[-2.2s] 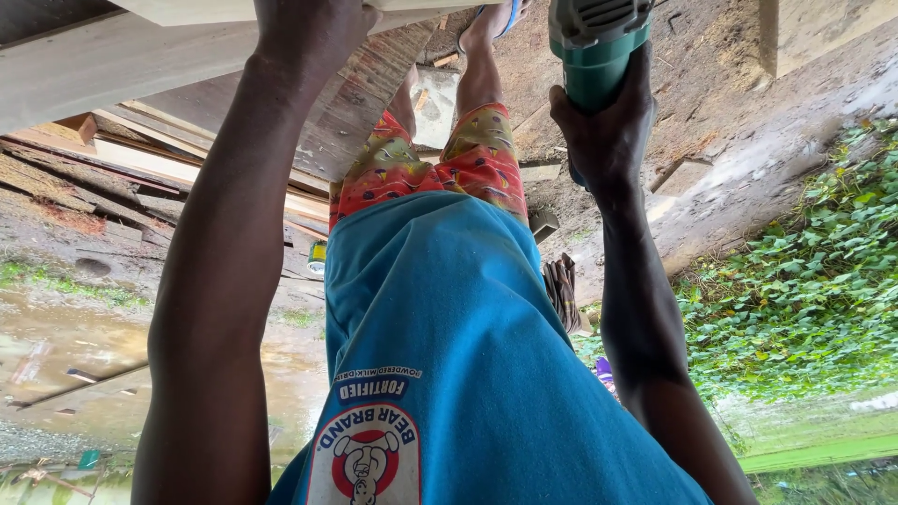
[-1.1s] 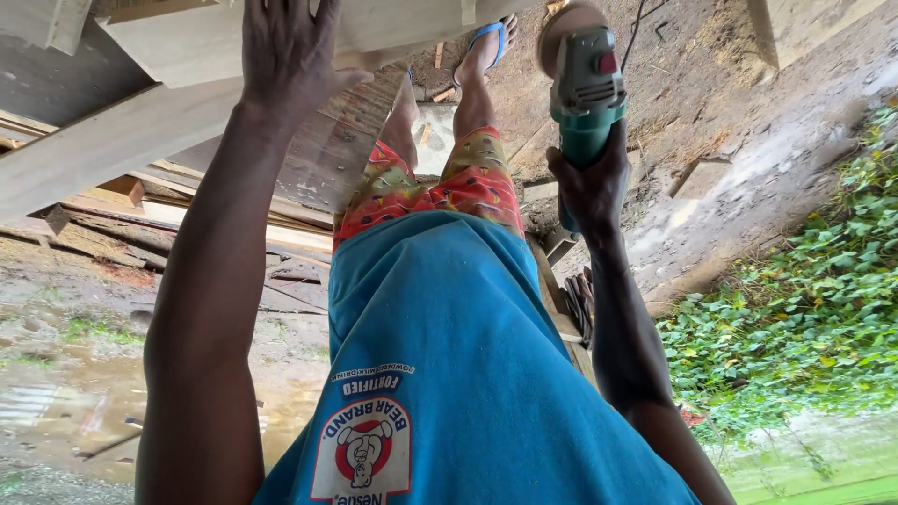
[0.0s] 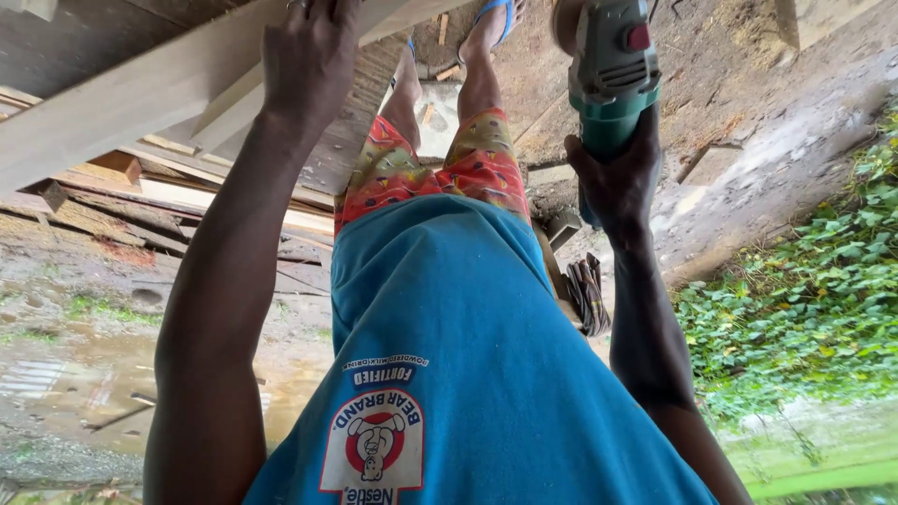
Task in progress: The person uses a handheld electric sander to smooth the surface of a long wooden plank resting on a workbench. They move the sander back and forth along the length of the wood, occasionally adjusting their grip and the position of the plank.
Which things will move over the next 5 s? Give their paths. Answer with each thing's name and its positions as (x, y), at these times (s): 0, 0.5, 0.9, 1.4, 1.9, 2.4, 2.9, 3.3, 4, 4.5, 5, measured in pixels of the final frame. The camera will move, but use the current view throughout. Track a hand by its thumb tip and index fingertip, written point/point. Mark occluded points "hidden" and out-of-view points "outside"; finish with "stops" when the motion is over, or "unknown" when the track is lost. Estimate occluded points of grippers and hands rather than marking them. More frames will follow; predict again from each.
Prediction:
green handheld electric disc sander: (613, 105) (609, 99) (597, 146) (570, 158) (593, 181) (600, 193) (633, 200) (641, 180) (664, 199) (673, 182) (677, 178)
short pale wooden board: (316, 56) (325, 85) (273, 151) (270, 110) (257, 118) (268, 110) (326, 138) (330, 145) outside outside outside
left hand: (337, 24)/outside (379, 75)/(409, 49) (345, 145)/(349, 129) (343, 121)/(345, 102) unknown
right hand: (570, 144)/(622, 89) (564, 148)/(628, 75) (551, 186)/(593, 148) (526, 197)/(564, 172) (544, 218)/(582, 196) (547, 218)/(586, 205) (570, 220)/(609, 206) (586, 203)/(624, 187) (615, 218)/(646, 205) (618, 212)/(647, 189) (625, 199)/(653, 179)

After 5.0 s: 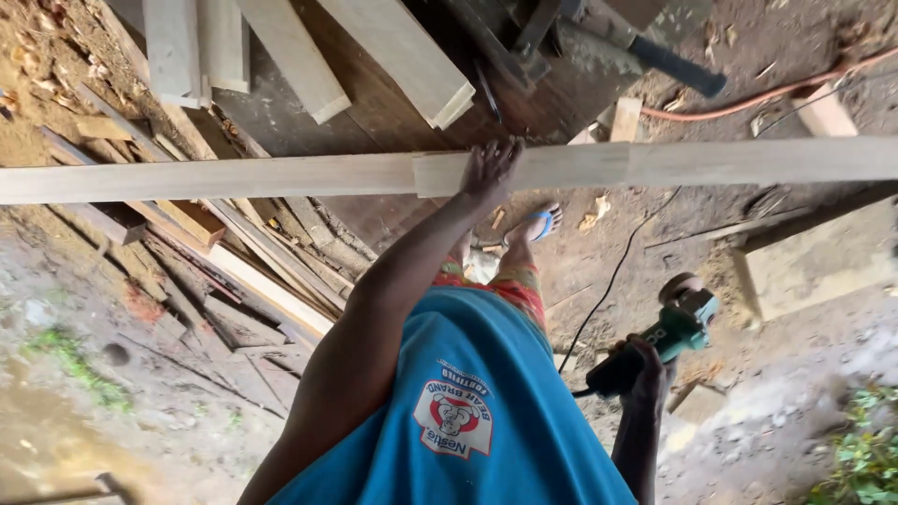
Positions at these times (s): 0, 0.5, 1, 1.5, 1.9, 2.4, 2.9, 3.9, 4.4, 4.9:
green handheld electric disc sander: (671, 331) (665, 325) (672, 340) (727, 321) (773, 302) (699, 342) (664, 331) (583, 218) (562, 207) (607, 199)
short brownish wooden board: (636, 10) (636, 10) (636, 10) outside outside (649, 160) (517, 177) (514, 165) (521, 166) (530, 168)
left hand: (510, 188)/(522, 144) (330, 0)/outside outside outside outside (569, 190)/(584, 116) (505, 203)/(510, 155) (487, 192)/(480, 139) stops
right hand: (632, 337)/(653, 331) (623, 332)/(648, 326) (629, 349)/(650, 343) (691, 329)/(717, 317) (732, 311)/(756, 302) (660, 349)/(683, 343) (629, 339)/(652, 331) (565, 238)/(588, 231) (548, 226)/(577, 212) (585, 221)/(611, 217)

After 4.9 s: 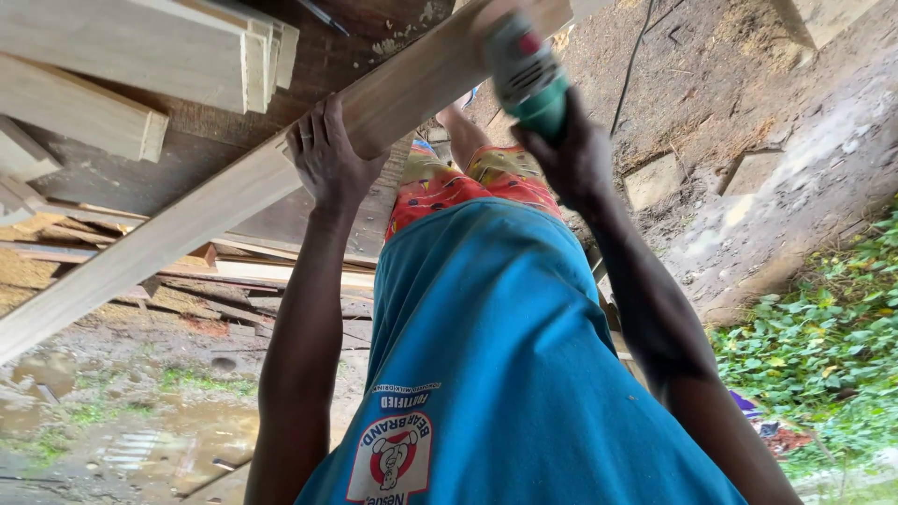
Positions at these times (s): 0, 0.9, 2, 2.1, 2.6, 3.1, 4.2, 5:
green handheld electric disc sander: (530, 87) (505, 87) (578, 63) (578, 70) (547, 108) (456, 157) (511, 88) (565, 59)
short brownish wooden board: (421, 81) (424, 76) (434, 73) (434, 74) (423, 82) (394, 97) (414, 88) (421, 86)
left hand: (385, 139)/(337, 93) (385, 140)/(333, 96) (386, 141)/(335, 98) (386, 142)/(334, 97) (392, 142)/(331, 93) (371, 147)/(312, 110) (379, 159)/(336, 105) (385, 149)/(334, 107)
right hand: (514, 134)/(546, 107) (493, 128)/(528, 76) (554, 98)/(582, 76) (554, 106)/(584, 85) (522, 144)/(553, 118) (449, 193)/(480, 149) (495, 132)/(528, 111) (540, 99)/(568, 73)

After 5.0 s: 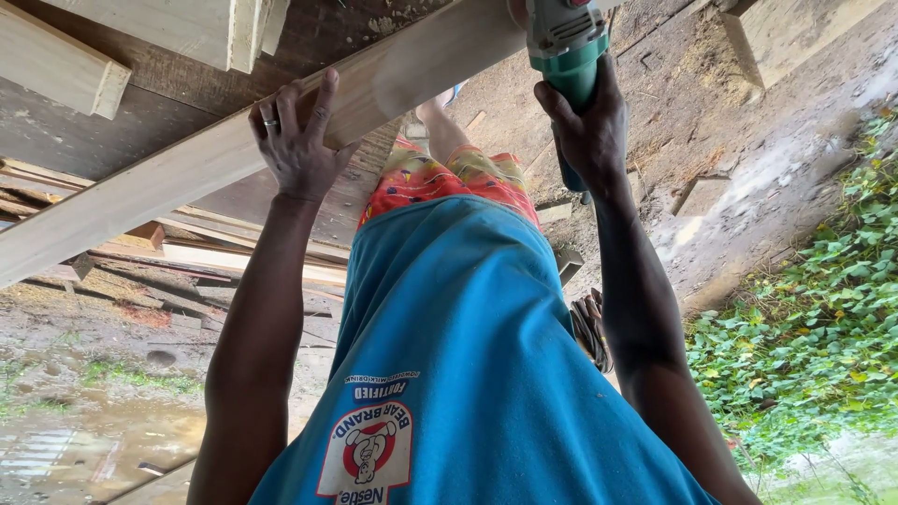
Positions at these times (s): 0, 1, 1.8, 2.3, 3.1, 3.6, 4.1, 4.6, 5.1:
green handheld electric disc sander: (568, 50) (546, 102) (451, 113) (530, 70) (582, 55) (505, 112) (415, 138) (465, 92) (552, 59)
short brownish wooden board: (418, 65) (409, 71) (412, 65) (416, 64) (420, 61) (403, 70) (393, 67) (393, 71) (411, 66)
left hand: (372, 127)/(325, 73) (371, 118)/(326, 69) (374, 132)/(334, 69) (370, 132)/(327, 74) (373, 133)/(328, 73) (372, 129)/(324, 71) (344, 123)/(310, 74) (369, 140)/(310, 77) (365, 132)/(305, 80)
right hand: (541, 88)/(569, 66) (520, 134)/(545, 121) (442, 154)/(476, 103) (509, 111)/(543, 77) (550, 91)/(579, 84) (485, 149)/(517, 128) (413, 180)/(440, 126) (455, 138)/(485, 91) (526, 96)/(557, 81)

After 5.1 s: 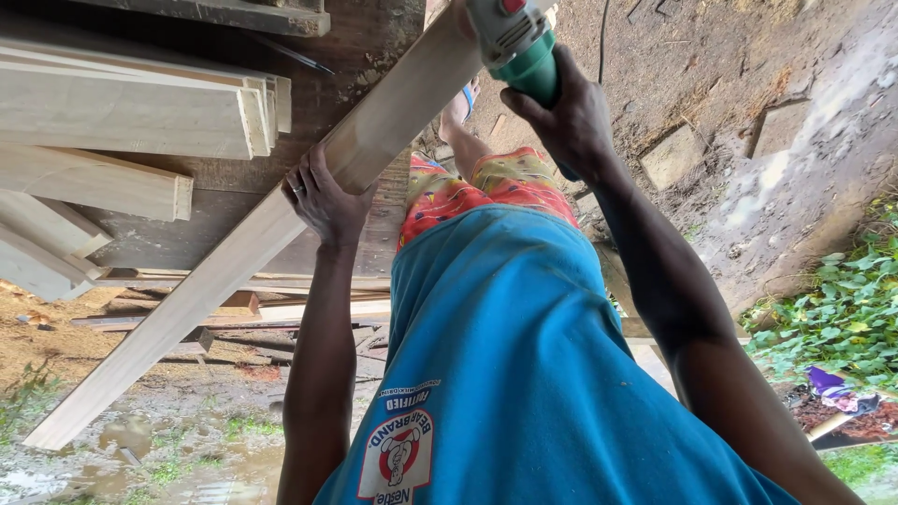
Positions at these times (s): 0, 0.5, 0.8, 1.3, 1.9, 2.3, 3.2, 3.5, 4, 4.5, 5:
green handheld electric disc sander: (521, 53) (547, 50) (525, 87) (584, 159) (669, 167) (665, 147) (442, 163) (416, 168) (455, 120) (497, 73) (524, 51)
short brownish wooden board: (404, 101) (405, 99) (402, 103) (419, 92) (294, 91) (406, 106) (395, 112) (397, 108) (395, 109) (400, 104) (402, 99)
left hand: (381, 171)/(317, 144) (381, 172)/(317, 143) (382, 174)/(317, 143) (449, 143)/(381, 79) (324, 108)/(221, 72) (357, 169)/(359, 164) (358, 195)/(295, 149) (367, 174)/(298, 146) (371, 184)/(319, 139) (374, 179)/(314, 143) (361, 174)/(346, 140)
right hand: (504, 96)/(533, 71) (525, 87)/(554, 76) (505, 127)/(531, 101) (563, 199)/(592, 168) (632, 190)/(654, 187) (627, 172)/(649, 164) (441, 201)/(461, 159) (420, 206)/(435, 154) (446, 162)/(472, 115) (483, 117)/(508, 88) (508, 91)/(533, 65)

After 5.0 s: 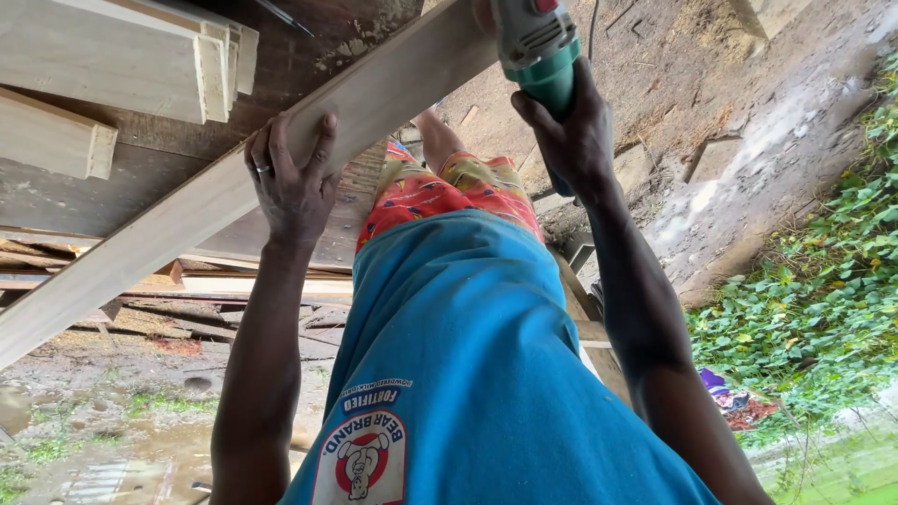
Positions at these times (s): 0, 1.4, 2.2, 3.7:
green handheld electric disc sander: (540, 59) (446, 162) (480, 138) (507, 114)
short brownish wooden board: (396, 81) (376, 96) stops
left hand: (337, 155)/(330, 118) (340, 172)/(285, 112) (318, 179)/(285, 120) (336, 176)/(268, 118)
right hand: (518, 98)/(545, 75) (442, 202)/(471, 153) (470, 181)/(498, 126) (485, 152)/(514, 129)

